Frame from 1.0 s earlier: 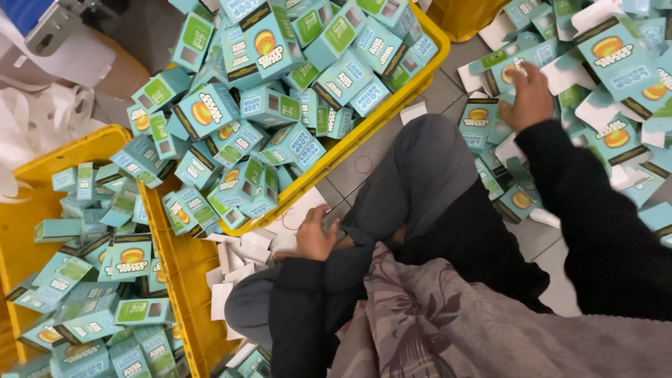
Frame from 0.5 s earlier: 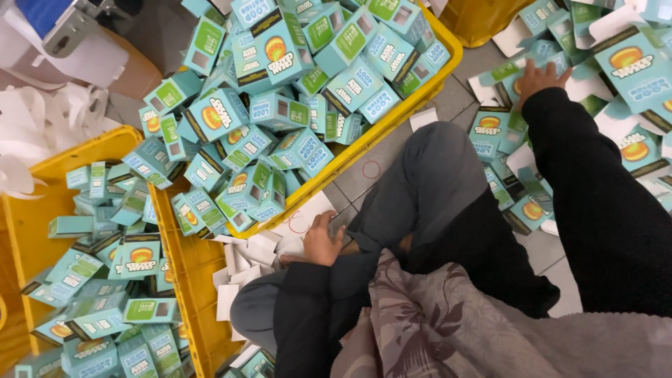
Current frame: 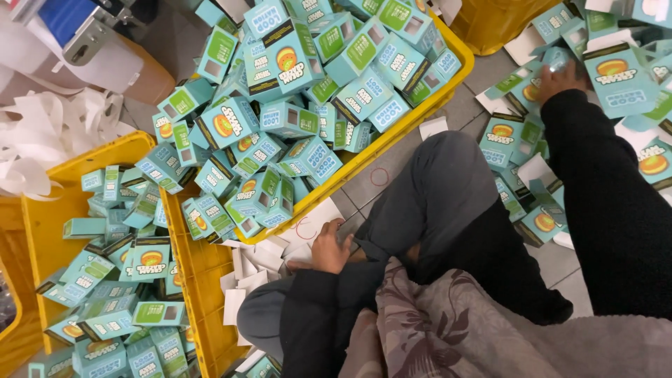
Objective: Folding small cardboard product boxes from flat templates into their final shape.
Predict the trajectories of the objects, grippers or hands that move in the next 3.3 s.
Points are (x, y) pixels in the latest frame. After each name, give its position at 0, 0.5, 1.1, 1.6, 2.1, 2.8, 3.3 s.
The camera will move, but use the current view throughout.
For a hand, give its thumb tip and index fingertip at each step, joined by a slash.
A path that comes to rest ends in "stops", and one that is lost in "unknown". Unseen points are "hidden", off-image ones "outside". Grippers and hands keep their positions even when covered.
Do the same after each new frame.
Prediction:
teal cardboard product box: (538, 78) (525, 80) (554, 46) (399, 243) (389, 204) (378, 203) (391, 203)
left hand: (348, 239)/(343, 222) (348, 243)/(341, 225) (364, 234)/(354, 220) (416, 273)/(410, 200) (391, 209)/(377, 207) (405, 221)/(365, 187) (426, 215)/(363, 181)
right hand: (541, 83)/(546, 71) (528, 94)/(523, 70) (532, 95)/(540, 81) (415, 222)/(412, 234) (395, 218)/(412, 230) (398, 242)/(391, 178) (406, 204)/(414, 171)

